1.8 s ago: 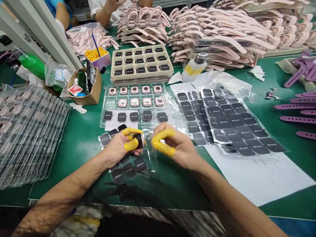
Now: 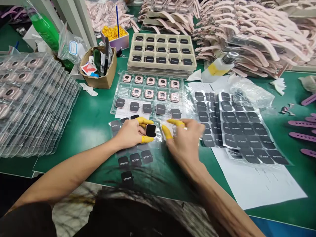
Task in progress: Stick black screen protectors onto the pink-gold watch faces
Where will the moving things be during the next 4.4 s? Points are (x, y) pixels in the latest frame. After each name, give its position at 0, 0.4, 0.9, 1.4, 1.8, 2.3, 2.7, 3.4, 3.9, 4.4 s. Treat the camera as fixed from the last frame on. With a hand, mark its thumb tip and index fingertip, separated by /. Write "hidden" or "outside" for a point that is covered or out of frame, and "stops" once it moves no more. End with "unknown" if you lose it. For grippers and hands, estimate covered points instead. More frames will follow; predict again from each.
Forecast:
pink-gold watch face: (151, 130) (151, 131) (151, 130) (152, 133) (152, 132) (150, 125) (137, 100) (128, 94) (123, 90) (123, 90)
pink-gold watch face: (136, 93) (136, 93) (136, 93) (136, 93) (136, 93) (136, 93) (136, 93) (136, 89) (154, 128) (150, 129)
black screen protector: (127, 177) (124, 166) (138, 149) (152, 131) (153, 131) (150, 125) (136, 100) (128, 94) (123, 90) (123, 90)
small white wiping cloth: (168, 126) (165, 133) hidden hidden hidden hidden hidden hidden hidden hidden
left hand: (153, 141)/(153, 126) (152, 141)/(154, 125) (153, 142)/(154, 125) (153, 141)/(155, 128) (153, 141)/(154, 131) (159, 138)/(152, 122) (141, 96)/(138, 101) (133, 91)/(132, 91) (161, 137)/(154, 124) (157, 145)/(152, 124)
right hand: (164, 128)/(163, 125) (134, 167)/(126, 161) (169, 153)/(167, 153) (153, 132)/(159, 129) (153, 131)/(158, 129) (169, 119)/(162, 122) (143, 143)/(142, 141) (140, 146)/(139, 143) (159, 138)/(157, 129) (174, 127)/(173, 130)

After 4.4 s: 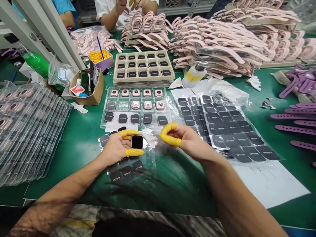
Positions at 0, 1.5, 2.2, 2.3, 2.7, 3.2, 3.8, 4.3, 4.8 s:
pink-gold watch face: (137, 142) (133, 136) (142, 147) (142, 147) (142, 147) (135, 136) (122, 105) stops
pink-gold watch face: (136, 105) (136, 105) (136, 105) (136, 105) (136, 105) (136, 105) (136, 105) (134, 101) (136, 115)
black screen protector: (138, 167) (135, 161) (141, 147) (141, 147) (141, 147) (135, 136) (122, 105) stops
left hand: (144, 157)/(140, 136) (141, 149)/(137, 132) (144, 157)/(146, 141) (144, 158)/(147, 142) (144, 158)/(146, 143) (143, 149)/(139, 132) (128, 100)/(126, 101) (137, 109)/(139, 109) unknown
right hand: (158, 138)/(159, 140) (138, 158)/(137, 154) (141, 148)/(146, 143) (142, 147)/(147, 143) (141, 147)/(146, 143) (138, 162)/(142, 135) (134, 160)/(129, 150) (144, 154)/(139, 147) (155, 146)/(155, 147)

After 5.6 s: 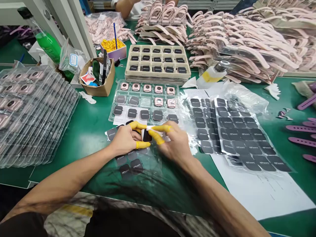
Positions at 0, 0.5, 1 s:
small white wiping cloth: (151, 128) (175, 123) hidden
right hand: (155, 135)/(153, 134) (177, 125)/(178, 124) (222, 62)/(222, 62)

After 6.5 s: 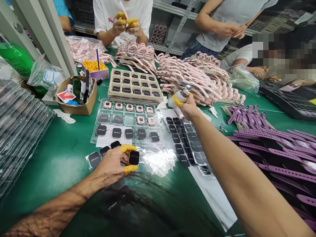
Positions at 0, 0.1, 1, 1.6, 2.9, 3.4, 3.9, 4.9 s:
pump bottle with yellow tape: (178, 99) (180, 99) (228, 77) (228, 78) (178, 96) (179, 97) (179, 100) (179, 100)

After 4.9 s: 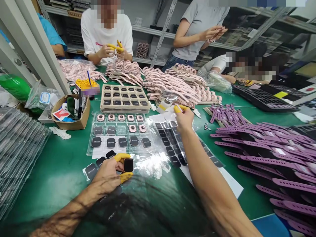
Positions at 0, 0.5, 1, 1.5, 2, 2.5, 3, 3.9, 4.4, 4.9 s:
black screen protector: hidden hidden (124, 204) (124, 204) (124, 204) (124, 204) (124, 204) (124, 204) (120, 199) (135, 169)
small white wiping cloth: (171, 109) (161, 123) (148, 141) (129, 167) (129, 165) (135, 149) (129, 161) (142, 157) (142, 157) hidden
right hand: (174, 105)/(173, 106) (131, 164)/(121, 165) (130, 164)/(128, 164) (127, 163)/(128, 163) (131, 163)/(131, 163) (135, 151)/(136, 152) (130, 158)/(131, 157) (131, 207)/(122, 191) (123, 191)/(118, 191) (141, 173)/(142, 170)

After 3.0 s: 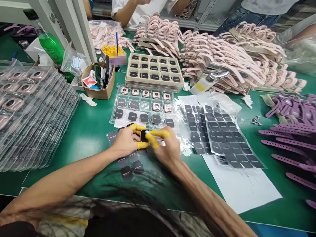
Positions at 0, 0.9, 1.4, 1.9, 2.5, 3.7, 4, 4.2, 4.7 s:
pink-gold watch face: (145, 136) (146, 134) (144, 133) (146, 137) (148, 142) (146, 140) (137, 131) (145, 107) (165, 117)
black screen protector: (138, 167) (138, 167) (135, 163) (156, 141) (149, 141) (146, 141) (135, 131) (144, 107) (165, 117)
small white wiping cloth: (149, 134) (163, 133) (163, 133) hidden hidden hidden hidden hidden hidden
right hand: (150, 131)/(151, 131) (143, 171)/(138, 157) (139, 158)/(135, 156) (161, 145)/(163, 143) (149, 140)/(152, 139) (149, 150)/(146, 137) (146, 154)/(141, 140) (141, 158)/(136, 148) (172, 124)/(173, 126)

